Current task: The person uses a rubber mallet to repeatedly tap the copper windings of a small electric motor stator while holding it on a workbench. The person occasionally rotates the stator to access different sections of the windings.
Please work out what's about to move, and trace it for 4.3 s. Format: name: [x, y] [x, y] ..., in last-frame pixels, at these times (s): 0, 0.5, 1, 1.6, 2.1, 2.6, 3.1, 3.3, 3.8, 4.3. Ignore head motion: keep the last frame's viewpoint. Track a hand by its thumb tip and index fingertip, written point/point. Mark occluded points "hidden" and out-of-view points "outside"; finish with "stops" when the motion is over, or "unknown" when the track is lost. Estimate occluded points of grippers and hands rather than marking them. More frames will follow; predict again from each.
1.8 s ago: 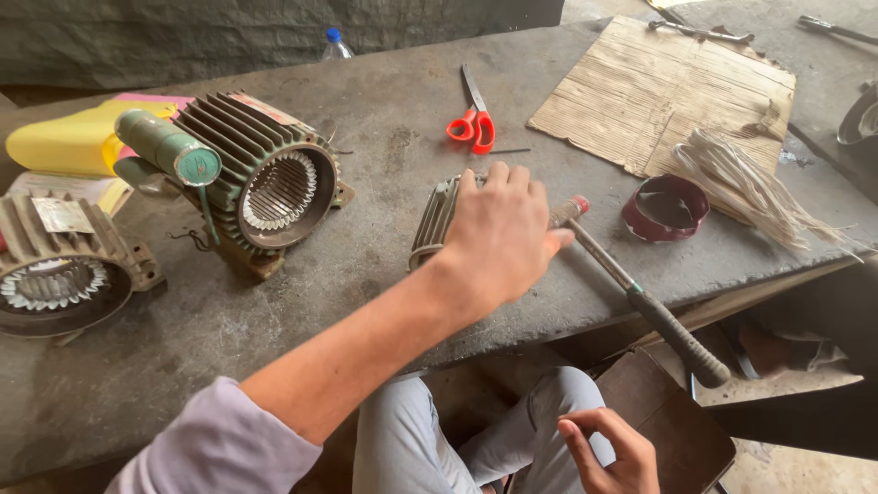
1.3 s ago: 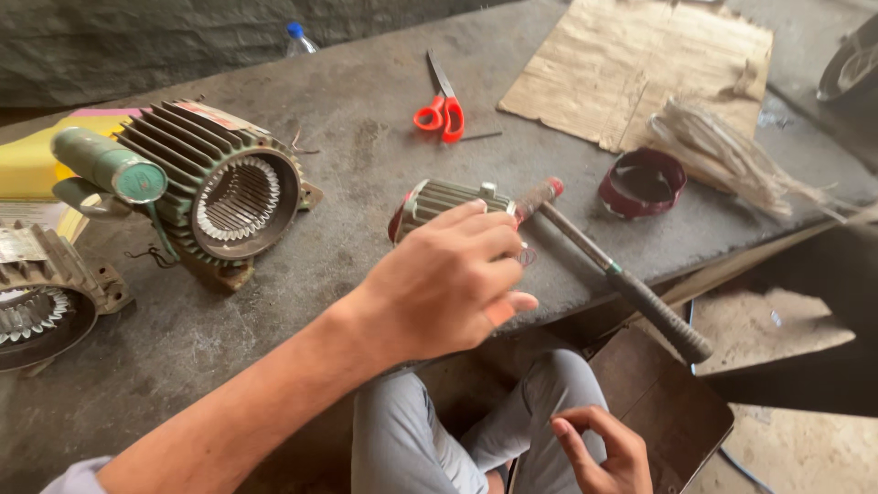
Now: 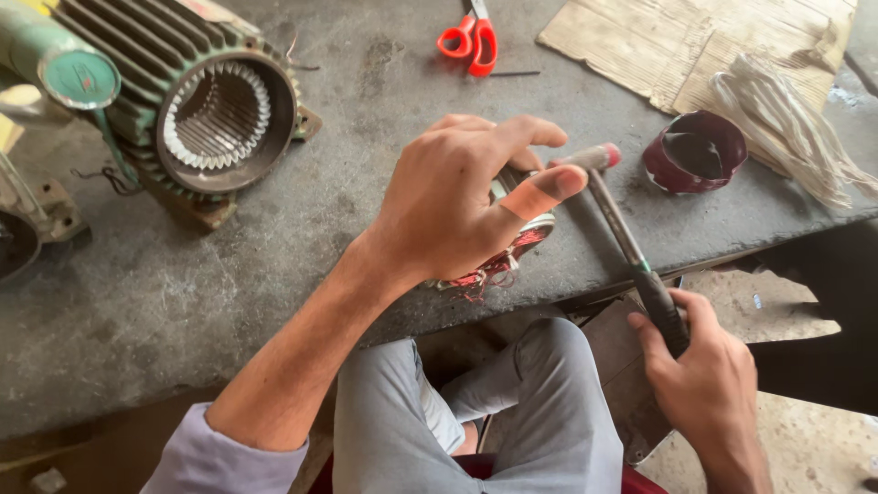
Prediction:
small finned motor stator with copper windings: [487, 220] [471, 209] [466, 208] stops
red-tipped mallet with black grip: [631, 247] [629, 365] [591, 365] [551, 349] [582, 363] [619, 345] [592, 356] [572, 349] [602, 316] [588, 333]
left hand: [582, 187]/[564, 142] [582, 180]/[567, 136] [586, 168]/[569, 136] [594, 165]/[568, 141] [594, 165]/[569, 145] [592, 177]/[564, 158] [590, 176]/[564, 158] [591, 173]/[557, 165] stops
right hand: [640, 323]/[673, 298] [618, 434]/[591, 421] [559, 424]/[539, 414] [539, 396]/[538, 400] [568, 412]/[553, 407] [602, 392]/[591, 394] [563, 398]/[560, 395] [558, 396]/[554, 396] [594, 366]/[569, 372] [616, 381]/[576, 408]

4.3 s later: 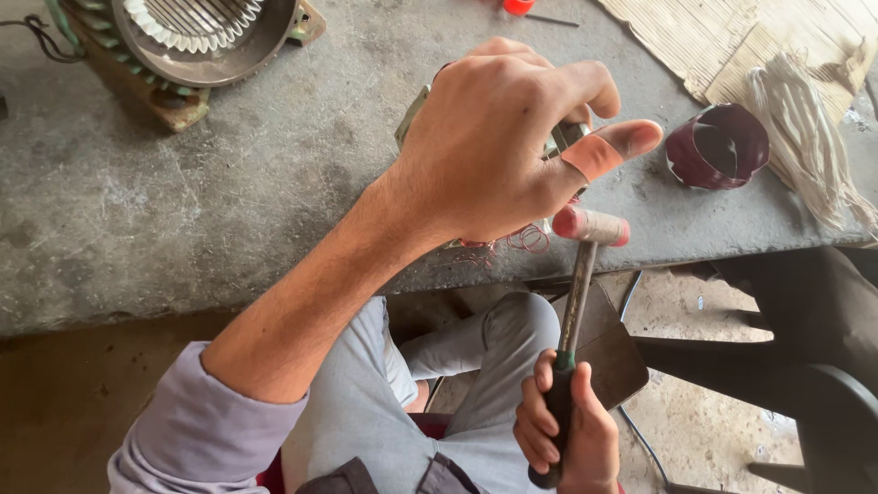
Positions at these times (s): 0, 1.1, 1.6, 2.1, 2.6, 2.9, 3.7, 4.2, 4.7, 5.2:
red-tipped mallet with black grip: [572, 313] [552, 322] [550, 322] [574, 328] [549, 328] [553, 321] [577, 313] [532, 315] stops
left hand: [646, 148]/[598, 122] [647, 143]/[597, 124] [645, 136]/[600, 131] [637, 118]/[588, 137] [637, 112]/[569, 150] [639, 113]/[568, 152] [666, 123]/[588, 139] [667, 131]/[588, 138] [662, 148]/[592, 129] [671, 146]/[586, 131]
right hand: [591, 363]/[547, 383] [546, 373]/[518, 376] [541, 372]/[517, 377] [557, 382]/[525, 376] [530, 382]/[511, 374] [529, 376]/[512, 365] [546, 367]/[530, 362] [499, 369]/[499, 361] [493, 363]/[502, 359] [490, 355]/[510, 355]

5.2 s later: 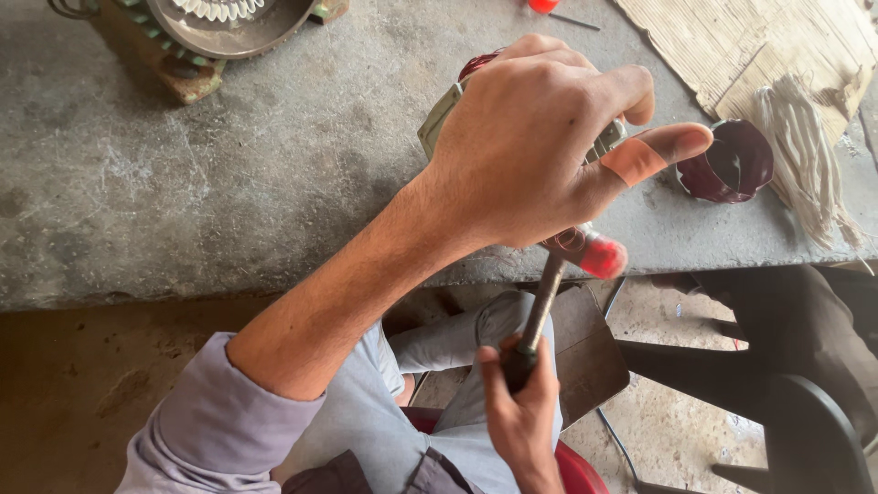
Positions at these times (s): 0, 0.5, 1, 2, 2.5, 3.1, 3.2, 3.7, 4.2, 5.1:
small finned motor stator with copper windings: [521, 145] [525, 145] [522, 143] [552, 150] [548, 157] [573, 171] [573, 174] [574, 161] [539, 155] [512, 154]
red-tipped mallet with black grip: [538, 316] [588, 349] [540, 319] [590, 357] [528, 343] [493, 335] [491, 333] [506, 338] [532, 359] [620, 374]
left hand: [714, 159]/[616, 137] [707, 151]/[615, 148] [721, 149]/[610, 152] [663, 145]/[606, 152] [654, 155]/[599, 147] [662, 145]/[608, 131] [662, 144]/[603, 135] [628, 143]/[581, 143] [582, 158]/[567, 137] [581, 155]/[562, 151]
right hand: [488, 352]/[507, 353] [524, 366]/[518, 359] [513, 356]/[507, 354] [528, 380]/[528, 366] [481, 371]/[493, 362] [464, 382]/[478, 370] [461, 383]/[473, 373] [461, 381]/[472, 374] [503, 410]/[499, 431] [542, 383]/[540, 401]

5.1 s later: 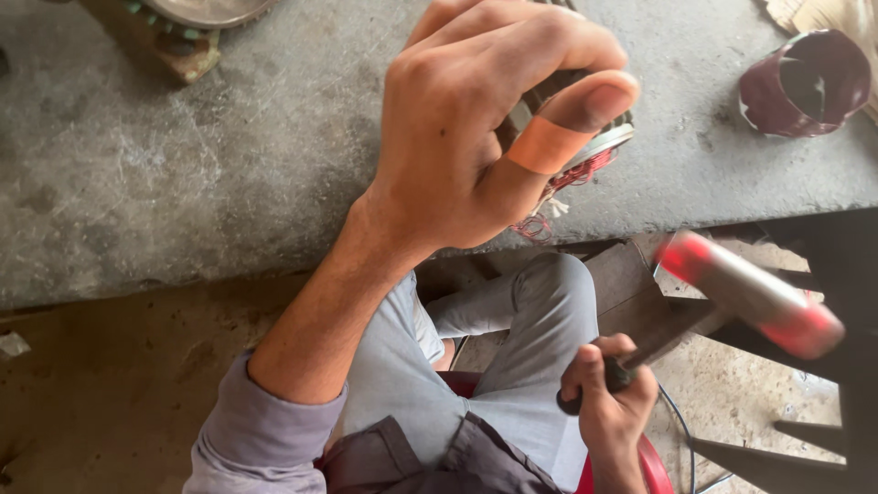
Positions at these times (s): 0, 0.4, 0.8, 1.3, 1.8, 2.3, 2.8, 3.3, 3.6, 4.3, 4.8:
small finned motor stator with copper windings: [535, 99] [539, 101] [545, 103] [562, 103] [577, 72] [607, 46] [602, 45] [603, 41] [597, 52] [557, 74] [477, 132]
red-tipped mallet with black grip: [672, 336] [640, 332] [626, 321] [588, 304] [665, 282] [674, 250] [696, 264] [707, 273] [660, 237] [650, 278] [637, 285]
left hand: [620, 90]/[597, 90] [625, 89]/[598, 97] [612, 93]/[596, 85] [610, 104]/[605, 79] [825, 27]/[667, 80] [870, 6]/[748, 22] outside outside outside/[706, 63] [854, 29]/[647, 74] [480, 188]/[463, 167]
right hand: [585, 347]/[584, 366] [550, 330]/[553, 350] [543, 323]/[547, 345] [520, 316]/[529, 339] [607, 294]/[617, 313] [616, 280]/[624, 308] [619, 273]/[627, 298] [619, 266]/[626, 291] [608, 267]/[619, 291] [588, 307]/[591, 331] [573, 310]/[579, 329]

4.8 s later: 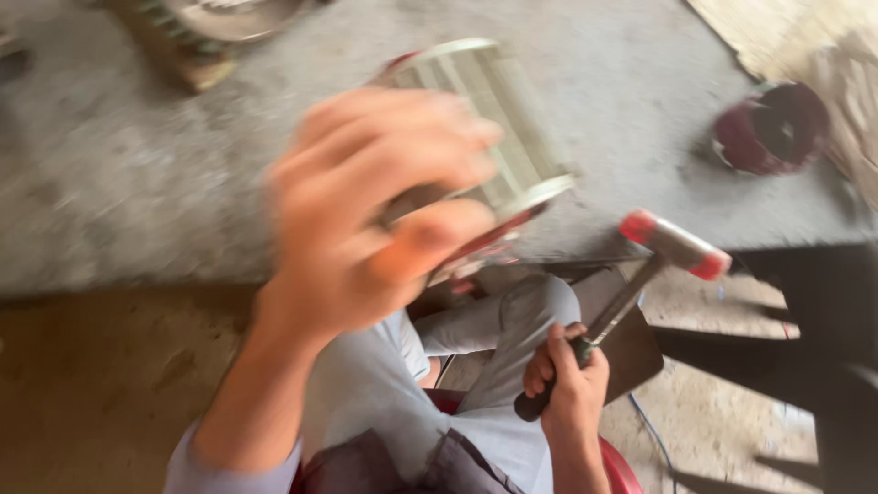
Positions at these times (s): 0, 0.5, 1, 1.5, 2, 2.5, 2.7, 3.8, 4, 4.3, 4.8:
small finned motor stator with copper windings: [466, 154] [389, 190] [391, 183] [497, 101] [498, 111] [494, 105] [490, 110] [486, 107] [491, 103] [498, 115] [503, 117]
red-tipped mallet with black grip: [617, 309] [598, 312] [582, 310] [562, 313] [496, 274] [519, 276] [523, 271] [531, 288] [530, 260] [539, 279] [488, 271]
left hand: [465, 202]/[453, 185] [304, 337]/[277, 250] [352, 204]/[407, 146] [480, 95]/[497, 59] [465, 77]/[505, 60] [464, 80]/[507, 51] [463, 72]/[503, 59] [501, 89]/[510, 50] [495, 87]/[506, 54] [484, 78]/[500, 61] [475, 79]/[506, 48]
right hand: [556, 330]/[561, 349] [538, 332]/[542, 355] [523, 338]/[528, 358] [505, 344]/[518, 363] [477, 321]/[473, 333] [487, 321]/[481, 328] [493, 310]/[497, 319] [511, 307]/[520, 316] [515, 301]/[520, 312] [499, 322]/[491, 330] [482, 314]/[486, 328]

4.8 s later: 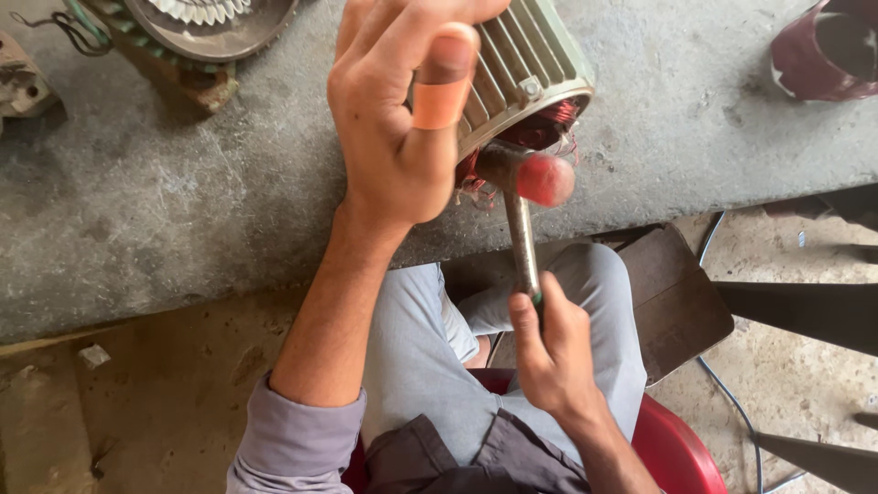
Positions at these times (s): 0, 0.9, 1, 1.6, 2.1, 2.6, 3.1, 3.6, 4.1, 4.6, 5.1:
small finned motor stator with copper windings: [502, 82] [495, 67] [494, 67] [493, 64] [495, 63] [542, 40] stops
red-tipped mallet with black grip: [523, 247] [547, 239] [552, 243] [616, 263] [543, 243] [646, 220] [632, 208] [627, 214] [599, 200] [614, 224] [620, 246]
left hand: [458, 45]/[498, 1] [471, 29]/outside [468, 32]/outside [475, 35]/outside [485, 27]/outside outside/[619, 26] outside outside outside/[635, 20] outside/[600, 25] outside
right hand: [521, 293]/[527, 306] [538, 285]/[544, 297] [544, 292]/[544, 302] [556, 302]/[546, 303] [543, 291]/[541, 294] [626, 274]/[613, 285] [602, 265]/[586, 276] [582, 268]/[581, 278] [582, 256]/[590, 268] [584, 268]/[579, 276] [597, 294]/[577, 303]

